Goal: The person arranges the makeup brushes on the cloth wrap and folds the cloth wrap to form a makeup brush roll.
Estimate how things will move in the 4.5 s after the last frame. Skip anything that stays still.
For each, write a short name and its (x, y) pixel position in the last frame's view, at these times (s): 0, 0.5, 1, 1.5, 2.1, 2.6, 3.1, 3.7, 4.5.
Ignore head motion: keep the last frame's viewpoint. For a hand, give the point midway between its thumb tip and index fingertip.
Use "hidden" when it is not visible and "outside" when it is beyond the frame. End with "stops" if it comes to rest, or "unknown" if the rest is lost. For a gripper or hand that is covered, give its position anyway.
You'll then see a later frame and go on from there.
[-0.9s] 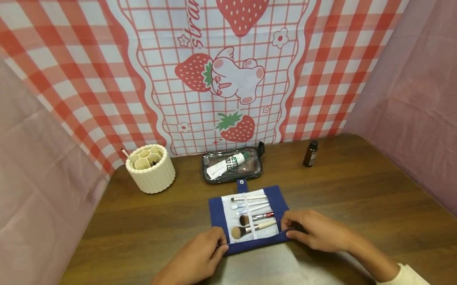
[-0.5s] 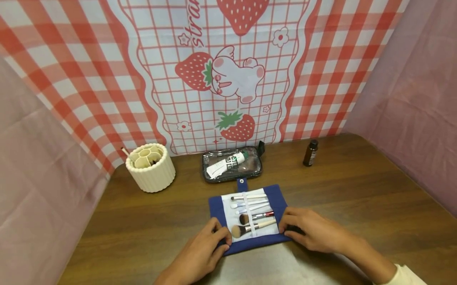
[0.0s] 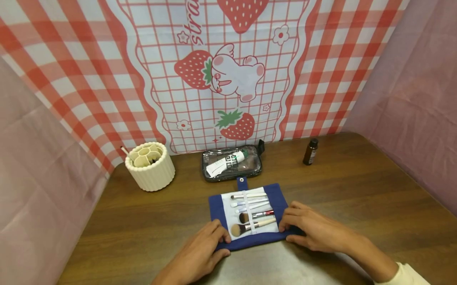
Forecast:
left hand: (229, 247) (224, 242) (221, 232) (225, 236) (222, 232) (220, 227) (220, 227) (223, 233) (220, 223)
right hand: (281, 235) (285, 231) (288, 221) (286, 224) (286, 216) (287, 215) (286, 215) (285, 221) (285, 213)

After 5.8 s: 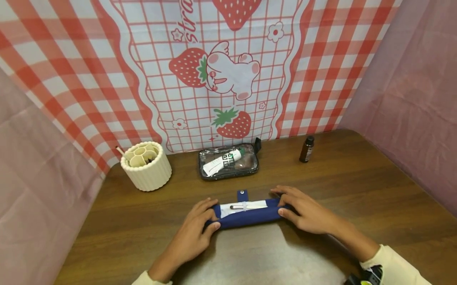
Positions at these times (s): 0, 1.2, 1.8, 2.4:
right hand: (278, 212) (246, 193) (244, 212) (244, 220)

